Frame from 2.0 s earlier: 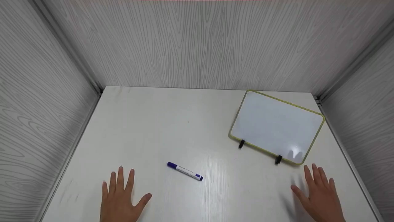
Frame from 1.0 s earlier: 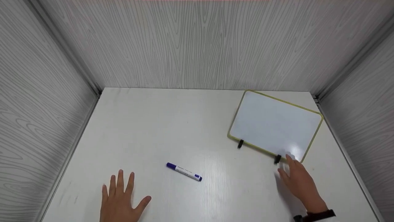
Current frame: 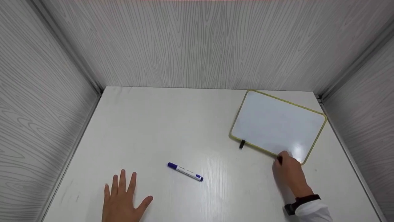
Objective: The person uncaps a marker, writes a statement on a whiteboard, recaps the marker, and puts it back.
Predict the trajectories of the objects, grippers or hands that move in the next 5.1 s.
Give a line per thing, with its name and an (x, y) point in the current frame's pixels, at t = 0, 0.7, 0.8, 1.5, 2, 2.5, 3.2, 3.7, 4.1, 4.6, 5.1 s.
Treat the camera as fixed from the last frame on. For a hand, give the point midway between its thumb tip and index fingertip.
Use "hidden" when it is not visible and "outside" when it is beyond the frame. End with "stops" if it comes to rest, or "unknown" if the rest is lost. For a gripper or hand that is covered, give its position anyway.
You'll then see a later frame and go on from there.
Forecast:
yellow-framed whiteboard: (278, 127) (277, 128) (277, 129) (275, 130) (273, 132) (269, 135) (266, 138) (264, 140) (261, 142) (257, 145) (251, 149)
right hand: (275, 157) (273, 160) (273, 160) (273, 162) (271, 165) (268, 168) (266, 172) (264, 175) (262, 178) (260, 181) (256, 185)

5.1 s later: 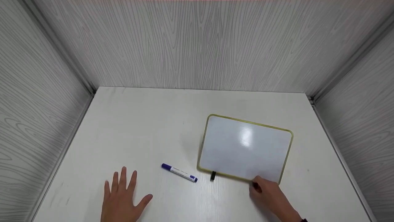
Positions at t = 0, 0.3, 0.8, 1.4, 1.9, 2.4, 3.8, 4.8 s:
yellow-framed whiteboard: (245, 149) (242, 152) (240, 154) (237, 157) (234, 160) (232, 161) (226, 168) (220, 169)
white and blue marker: (179, 173) (179, 173) (179, 173) (179, 173) (173, 177) (158, 168) (159, 167) (186, 178)
left hand: (140, 181) (149, 176) (168, 169) (174, 169) (164, 174) (149, 171) (153, 170) (175, 179)
right hand: (250, 185) (249, 187) (248, 189) (246, 190) (244, 193) (244, 194) (237, 202) (232, 200)

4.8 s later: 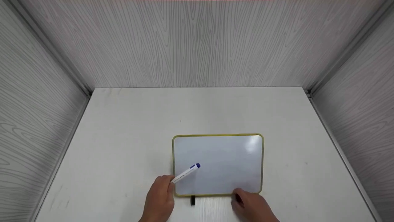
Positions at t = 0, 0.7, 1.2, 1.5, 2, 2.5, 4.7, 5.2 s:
white and blue marker: (182, 176) (204, 196) (208, 205) (209, 210) (210, 213) (212, 212) (237, 202) (231, 196)
left hand: (173, 177) (198, 196) (204, 205) (203, 211) stops
right hand: (231, 195) (214, 195) (206, 203) (207, 209) (206, 212) (208, 208) (222, 195) (219, 188)

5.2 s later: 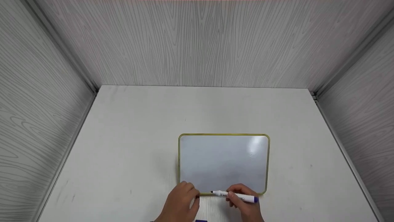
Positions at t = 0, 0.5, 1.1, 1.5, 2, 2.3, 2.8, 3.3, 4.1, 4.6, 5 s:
white and blue marker: (236, 196) (227, 186) (211, 175) (203, 172) (198, 168) (197, 167) (196, 174) (198, 183) (198, 175) (201, 171) (203, 169)
left hand: (196, 195) (181, 163) (176, 153) (177, 154) stops
right hand: (224, 188) (216, 180) (201, 170) (193, 166) (188, 163) (188, 162) (187, 168) (188, 177) (189, 169) (192, 165) (192, 164)

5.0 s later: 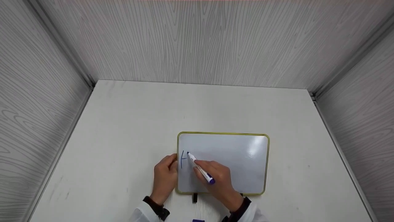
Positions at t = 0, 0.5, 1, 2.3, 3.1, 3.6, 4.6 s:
white and blue marker: (201, 168) (201, 176) (201, 183) (204, 173) (205, 183) (210, 180) (212, 173)
right hand: (191, 163) (191, 170) (191, 176) (195, 167) (196, 177) (201, 173) (203, 166)

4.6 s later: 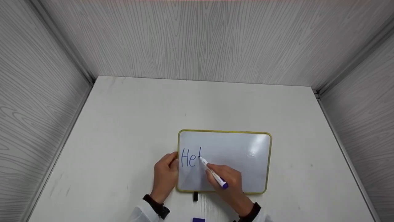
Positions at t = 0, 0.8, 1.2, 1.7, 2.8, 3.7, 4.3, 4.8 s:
white and blue marker: (214, 172) (216, 181) (222, 168) (220, 164) (219, 179) (225, 181) (229, 171) (226, 174)
right hand: (205, 165) (207, 173) (213, 161) (211, 157) (210, 171) (216, 173) (221, 165) (217, 167)

